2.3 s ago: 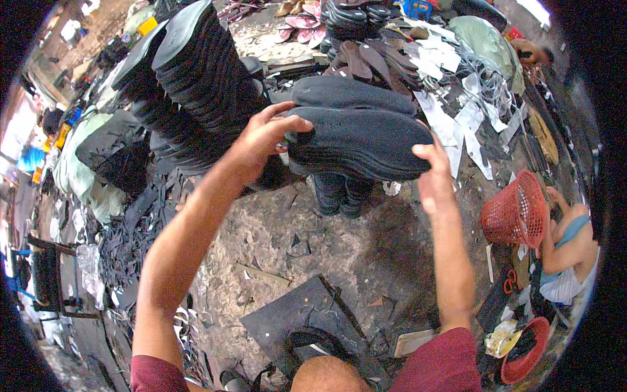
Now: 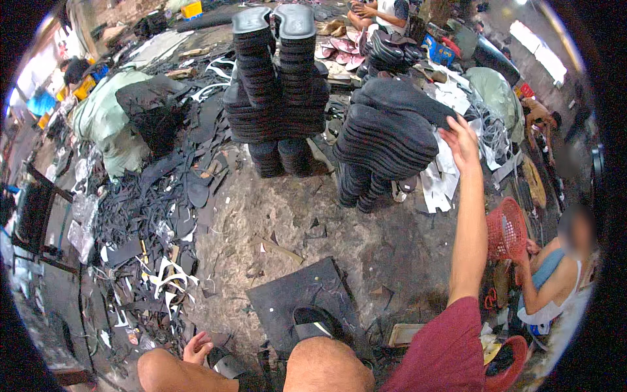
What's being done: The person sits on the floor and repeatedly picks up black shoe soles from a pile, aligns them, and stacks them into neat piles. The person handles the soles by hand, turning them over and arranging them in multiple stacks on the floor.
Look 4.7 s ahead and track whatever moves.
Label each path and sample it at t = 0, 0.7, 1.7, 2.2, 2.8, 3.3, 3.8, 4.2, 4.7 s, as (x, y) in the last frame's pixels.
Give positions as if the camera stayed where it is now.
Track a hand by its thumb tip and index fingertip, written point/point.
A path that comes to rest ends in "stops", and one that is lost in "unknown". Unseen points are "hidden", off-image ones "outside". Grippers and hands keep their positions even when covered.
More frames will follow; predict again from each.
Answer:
left hand: (211, 346)/(204, 335) (190, 386)/(179, 380) outside outside outside outside outside outside outside
right hand: (453, 123)/(453, 116) (425, 125)/(426, 114) outside unknown

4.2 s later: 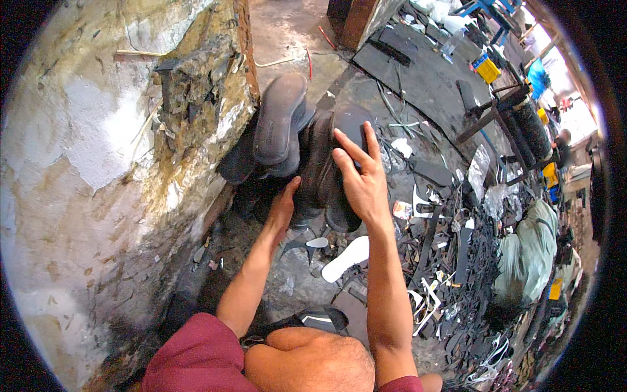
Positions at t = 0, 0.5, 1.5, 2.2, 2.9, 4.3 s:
thick stack of black soles: (333, 169) (331, 168) (341, 170) (345, 217) (400, 331) (365, 367)
left hand: (294, 178)/(301, 178) (277, 146)/(290, 140) (320, 162)/(303, 158) (356, 206)/(333, 193) (417, 313)/(413, 303) (378, 388)/(388, 356)
right hand: (334, 154)/(337, 132) (336, 158)/(339, 135) (357, 171)/(384, 146) (385, 220)/(385, 217) (412, 364)/(456, 348) outside

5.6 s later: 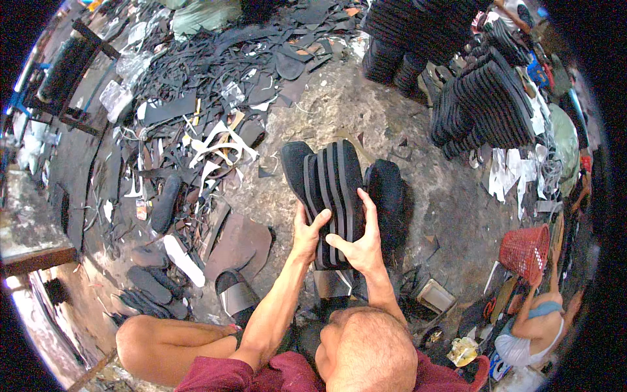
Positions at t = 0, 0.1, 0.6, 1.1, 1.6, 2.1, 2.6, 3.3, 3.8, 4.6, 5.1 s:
thick stack of black soles: (337, 198) (338, 198) (401, 204) (376, 202) (450, 227) (478, 221) (470, 220) (466, 221) (477, 200) (495, 172) (495, 172)
small bunch of black soles: (296, 171) (293, 171) (323, 188) (341, 188) (341, 188) (341, 188) (341, 188) (341, 188) (341, 188) (359, 195) (459, 183)
left hand: (333, 213)/(314, 191) (329, 212)/(315, 194) (324, 191)/(316, 183) (384, 199)/(363, 189) (455, 207)/(442, 194) (465, 231)/(472, 189) (459, 231)/(463, 187) (477, 228)/(457, 191) (487, 197)/(468, 179) (363, 233)/(350, 200) (380, 242)/(384, 209)
right hand: (327, 236)/(360, 190) (333, 233)/(358, 192) (408, 217)/(410, 199) (399, 202)/(389, 197) (459, 232)/(468, 239) (467, 243)/(490, 249) (465, 237)/(481, 241) (452, 255)/(454, 252) (443, 217)/(455, 231) (408, 217)/(417, 209) (452, 195)/(469, 191)

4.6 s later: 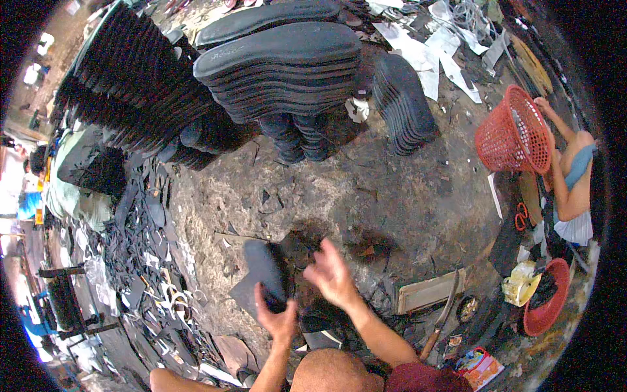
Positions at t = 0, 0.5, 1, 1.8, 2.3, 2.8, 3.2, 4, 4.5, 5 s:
small bunch of black soles: (266, 272) (365, 156) (358, 134) (363, 137) stops
bundle of black soles with grey edges: hidden hidden hidden hidden outside outside outside (137, 375) (207, 294) (238, 295)
left hand: (294, 299)/(261, 284) (305, 304)/(286, 277) (292, 318)/(274, 297) (226, 382)/(196, 369) outside outside outside (155, 382)/(143, 374) (233, 307)/(218, 277) (231, 311)/(240, 294)
right hand: (316, 262)/(326, 241) (365, 178)/(379, 155) (352, 167)/(363, 142) (409, 77)/(429, 66) (109, 373)/(91, 365) outside outside (151, 389)/(119, 360) (231, 325)/(215, 276) (304, 274)/(308, 241)

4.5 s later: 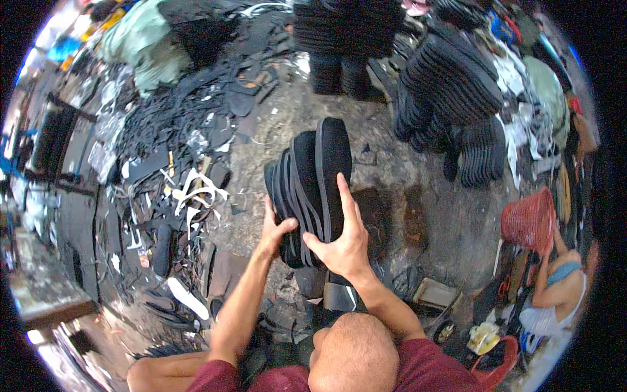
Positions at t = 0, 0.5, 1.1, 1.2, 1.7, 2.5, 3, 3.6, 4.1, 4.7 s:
bundle of black soles with grey edges: (310, 191) (284, 218) (315, 212) (324, 208) (318, 214) (366, 223) (375, 222) (371, 224) (353, 197) (369, 204)
short stack of black soles: hidden (382, 205) (387, 219) (387, 219) (381, 210) (422, 209) (422, 209) (422, 209) (406, 220) (403, 221)
left hand: (303, 222)/(285, 190) (266, 230)/(279, 220) (312, 227)/(294, 200) (325, 222)/(301, 197) (324, 221)/(303, 199) (356, 226)/(335, 204) (360, 215)/(348, 198) (354, 227)/(340, 214) (357, 210)/(328, 202) (374, 218)/(352, 193)
right hand: (318, 233)/(355, 175) (372, 229)/(401, 203) (323, 243)/(342, 210) (337, 239)/(354, 208) (362, 237)/(380, 216) (377, 248)/(401, 224) (379, 235)/(406, 216) (360, 253)/(384, 221) (397, 231)/(424, 213) (392, 225)/(412, 208)

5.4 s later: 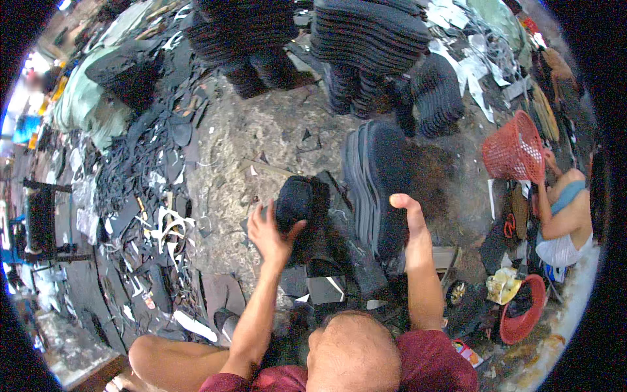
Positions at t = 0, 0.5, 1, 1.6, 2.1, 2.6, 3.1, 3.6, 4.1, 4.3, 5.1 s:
bundle of black soles with grey edges: (294, 204) (315, 210) (313, 207) (305, 210) (298, 211) (257, 222) (309, 217) (312, 210) (303, 219) (311, 209) (320, 238)
short stack of black soles: (378, 188) (357, 208) (354, 202) (350, 205) (410, 189) (404, 196) (404, 196) (402, 193) (422, 185) (434, 183) (439, 186)
left hand: (302, 222)/(268, 199) (333, 224)/(291, 189) (322, 226)/(285, 191) (318, 225)/(283, 193) (304, 230)/(284, 200) (267, 234)/(268, 216) (299, 219)/(286, 196) (317, 215)/(276, 192) (304, 218)/(270, 198) (313, 217)/(279, 183) (322, 255)/(290, 215)
right hand: (392, 200)/(376, 179) (370, 217)/(361, 195) (369, 205)/(380, 186) (357, 221)/(366, 196) (405, 192)/(417, 176) (335, 221)/(339, 199) (310, 239)/(319, 217) (396, 206)/(417, 187) (419, 197)/(427, 180) (427, 199)/(444, 186) (338, 260)/(308, 222)

